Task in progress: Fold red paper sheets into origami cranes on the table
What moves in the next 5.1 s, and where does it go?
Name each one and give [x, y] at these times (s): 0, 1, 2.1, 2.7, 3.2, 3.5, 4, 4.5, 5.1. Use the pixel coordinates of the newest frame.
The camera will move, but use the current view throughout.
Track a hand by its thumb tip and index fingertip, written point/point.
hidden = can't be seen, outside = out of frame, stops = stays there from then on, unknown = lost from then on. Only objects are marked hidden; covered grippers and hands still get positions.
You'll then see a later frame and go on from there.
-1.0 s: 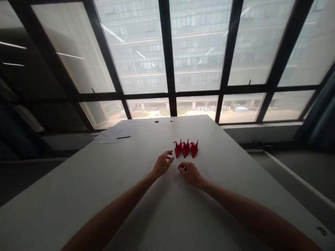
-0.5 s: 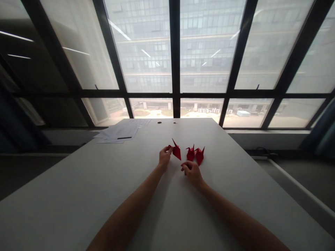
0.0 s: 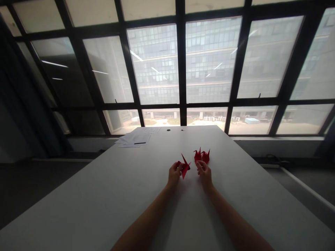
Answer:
red origami paper (crane/sheet): [185, 168] [189, 175] [189, 167] [190, 169] [194, 166] [194, 166] [196, 172] [185, 164] [189, 167]
left hand: [184, 164]/[184, 167] [188, 170]/[187, 174] [185, 168]/[184, 168] [183, 170]/[183, 167] [188, 168]/[189, 164] [191, 169]/[193, 168] [195, 177]/[196, 173] [184, 169]/[184, 165] [188, 173]/[189, 169]
right hand: [197, 164]/[196, 164] [192, 169]/[192, 173] [195, 166]/[196, 168] [197, 167]/[197, 166] [200, 166]/[199, 165] [200, 166]/[200, 165] [200, 165]/[199, 164] [202, 164]/[202, 160] [194, 168]/[193, 163]

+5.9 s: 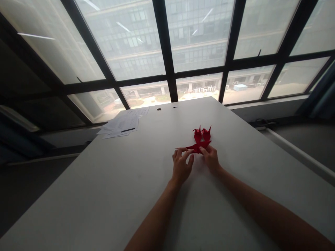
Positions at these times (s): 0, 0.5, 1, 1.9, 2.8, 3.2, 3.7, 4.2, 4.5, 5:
red origami paper (crane/sheet): [197, 148] [195, 151] [193, 157] [190, 152] [182, 148] [181, 149] [181, 145] [182, 145] [186, 146] [182, 144]
left hand: [193, 155]/[195, 150] [192, 153]/[191, 151] [189, 150]/[190, 152] [188, 150]/[186, 148] [179, 146]/[179, 149] [177, 146]/[177, 149] [176, 145]/[176, 146] [178, 147]/[177, 147] [181, 144]/[178, 149] [179, 148]/[177, 149]
right hand: [200, 146]/[198, 145] [198, 148]/[196, 149] [197, 150]/[195, 151] [191, 146]/[193, 141] [183, 147]/[186, 147] [185, 144]/[186, 147] [187, 141]/[188, 144] [190, 143]/[192, 145] [193, 137]/[193, 139] [190, 138]/[190, 138]

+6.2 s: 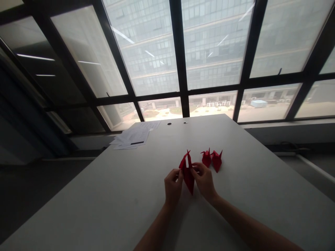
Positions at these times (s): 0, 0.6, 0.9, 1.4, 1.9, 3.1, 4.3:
red origami paper (crane/sheet): [187, 173] [187, 169] [186, 172] [187, 173] [187, 166] [182, 168] [180, 193]
left hand: [183, 171]/[186, 173] [183, 172]/[184, 171] [180, 170]/[181, 169] [183, 171]/[183, 172] [180, 171]/[179, 175] [172, 168]/[173, 170] [171, 176]/[167, 164]
right hand: [192, 168]/[192, 166] [192, 169]/[192, 172] [193, 168]/[193, 171] [194, 169]/[193, 172] [195, 166]/[195, 169] [197, 166]/[196, 165] [193, 174]/[191, 175]

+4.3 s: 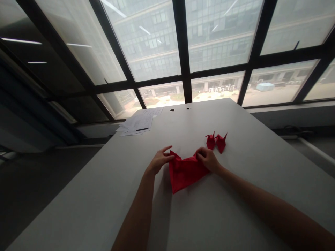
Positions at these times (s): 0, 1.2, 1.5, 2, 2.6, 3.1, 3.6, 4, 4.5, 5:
red origami paper (crane/sheet): [186, 171] [186, 162] [173, 162] [175, 183] [176, 185] [175, 182] [180, 177] [179, 177] [179, 175] [179, 174]
left hand: [177, 156]/[173, 147] [170, 149]/[171, 150] [161, 146]/[161, 144] [170, 171]/[173, 164] [181, 179]/[177, 164] [163, 161]/[159, 154] [158, 155]/[164, 152] [164, 155]/[170, 150] [161, 156]/[170, 150] [153, 157]/[161, 150]
right hand: [197, 154]/[195, 155] [199, 148]/[199, 152] [196, 157]/[194, 155] [174, 216]/[169, 209] [193, 143]/[184, 148] [198, 141]/[185, 144] [199, 141]/[186, 143] [200, 140]/[188, 142] [200, 141]/[190, 143] [196, 144]/[184, 148]

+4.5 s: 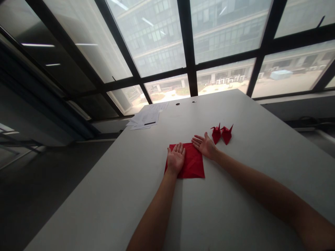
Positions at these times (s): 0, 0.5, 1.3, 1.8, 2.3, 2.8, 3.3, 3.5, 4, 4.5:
red origami paper (crane/sheet): [185, 161] [185, 161] [183, 153] [186, 157] [187, 168] [181, 171] [174, 180] stops
red origami crane: [216, 135] [216, 135] [216, 135] [216, 135] [216, 135] [216, 135] [212, 134] [211, 140] [205, 151] [200, 147]
left hand: [169, 147]/[176, 141] [161, 147]/[168, 141] [156, 150]/[153, 145] [185, 153]/[186, 149] [176, 145]/[179, 142] [183, 147]/[185, 145] [191, 142]/[193, 140] [188, 145]/[189, 143] [201, 148]/[201, 150] [193, 144]/[191, 145]
right hand: [205, 132]/[195, 134] [202, 135]/[190, 140] [204, 135]/[196, 134] [206, 132]/[195, 132] [198, 136]/[187, 140] [220, 111]/[220, 111] [214, 125]/[213, 128] [209, 129]/[210, 132] [203, 139]/[205, 142] [213, 136]/[213, 139]

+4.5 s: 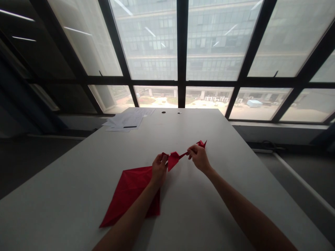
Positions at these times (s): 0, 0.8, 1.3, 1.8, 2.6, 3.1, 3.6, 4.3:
red origami crane: [174, 159] [175, 159] [179, 157] [179, 162] [179, 163] [174, 159] [173, 157] [183, 161]
left hand: [167, 155]/[167, 156] [168, 157]/[165, 155] [174, 159]/[173, 157] [176, 160]/[176, 156] [181, 165]/[180, 160] [170, 157]/[169, 157] [168, 156]/[165, 158] [177, 162]/[174, 161]
right hand: [187, 149]/[188, 152] [190, 155]/[190, 156] [193, 154]/[193, 155] [191, 156]/[190, 156] [191, 157]/[190, 156] [191, 156]/[191, 156] [183, 164]/[182, 166] [188, 159]/[187, 160]

